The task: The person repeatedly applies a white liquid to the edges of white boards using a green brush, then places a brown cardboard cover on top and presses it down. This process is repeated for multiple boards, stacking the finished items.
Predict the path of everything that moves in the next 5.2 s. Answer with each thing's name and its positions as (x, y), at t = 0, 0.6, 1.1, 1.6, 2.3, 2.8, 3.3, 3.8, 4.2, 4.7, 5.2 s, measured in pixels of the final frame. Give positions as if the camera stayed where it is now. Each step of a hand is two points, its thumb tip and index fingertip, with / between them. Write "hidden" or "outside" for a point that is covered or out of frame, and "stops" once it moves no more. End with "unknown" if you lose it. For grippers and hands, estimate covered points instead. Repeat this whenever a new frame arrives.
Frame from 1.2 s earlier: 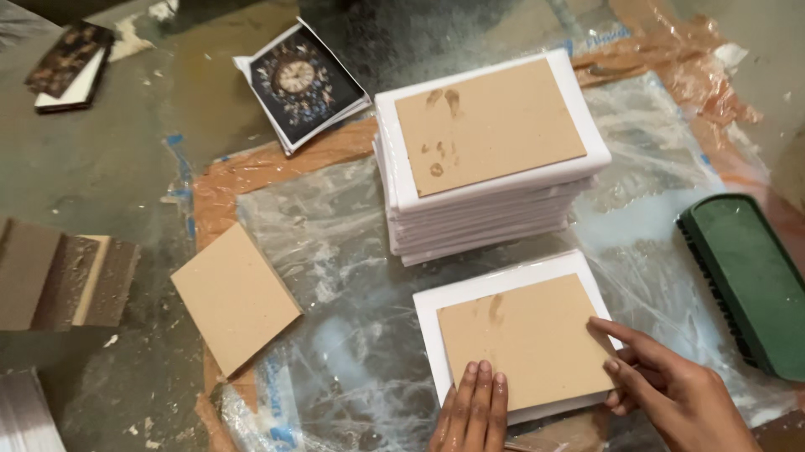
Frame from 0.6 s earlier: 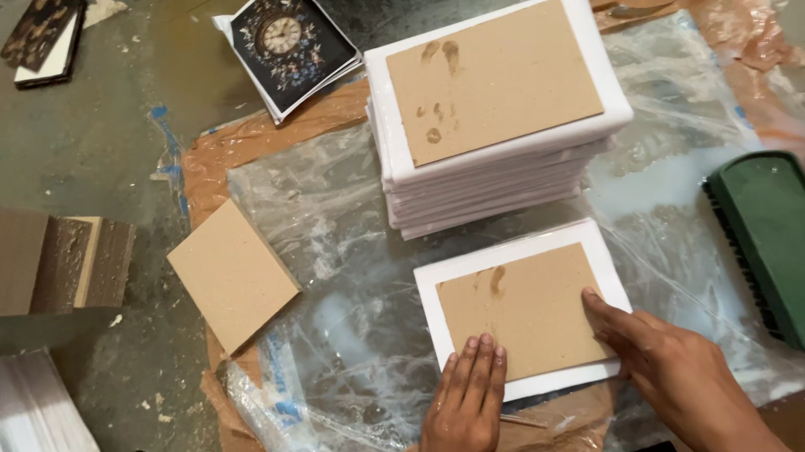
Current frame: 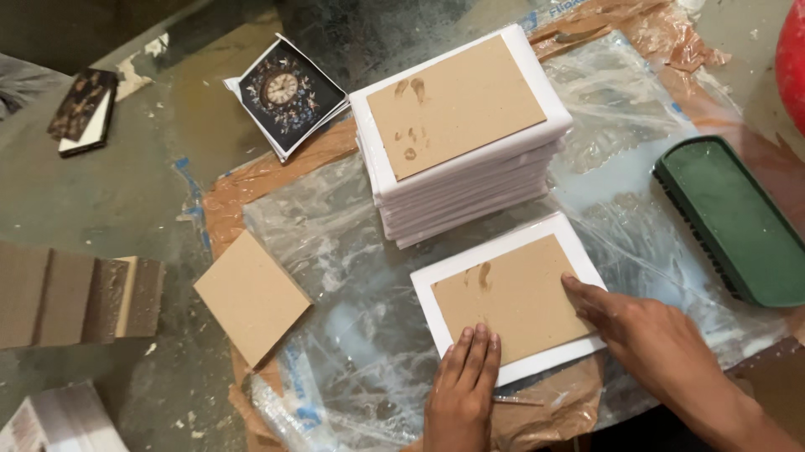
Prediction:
green brush: (732, 221) (732, 221) (732, 221) (732, 221) (732, 221) (732, 221) (732, 221) (551, 258) (716, 238) (385, 352) hidden
brown cardboard cover: (513, 299) (515, 302) (516, 309) (515, 309) (493, 278) (519, 265) (461, 98) stops
white board sheet: (513, 299) (513, 299) (512, 311) (514, 306) (495, 278) (522, 272) (463, 102) stops
left hand: (481, 377)/(491, 336) (455, 300)/(419, 273) (453, 301)/(418, 279) (429, 297)/(419, 296) (460, 338)/(410, 273) (478, 324)/(417, 244) (411, 195)/(312, 138) (467, 380)/(429, 296) (511, 372)/(491, 314) (604, 403)/(565, 341) (300, 295)/(232, 321)
right hand: (586, 319)/(570, 276) (543, 325)/(530, 284) (552, 332)/(530, 290) (540, 337)/(521, 293) (531, 366)/(517, 338) (585, 272)/(583, 179) (607, 113)/(671, 22) (529, 302)/(551, 205) (656, 271)/(694, 194) (384, 405)/(383, 323) unknown

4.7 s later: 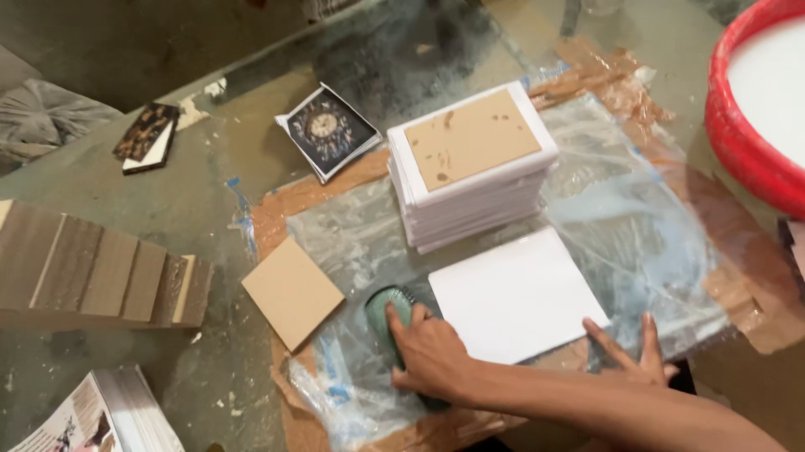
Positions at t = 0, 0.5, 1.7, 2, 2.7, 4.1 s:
green brush: (402, 336) hidden (670, 212) stops
brown cardboard cover: (292, 293) (289, 276) (506, 279) (505, 280) (506, 269) (513, 274)
left hand: (586, 366)/(555, 319) (333, 284)/(273, 305) (489, 348)/(492, 311) (487, 348)/(492, 310) (446, 294)/(427, 275) (461, 280)/(430, 259)

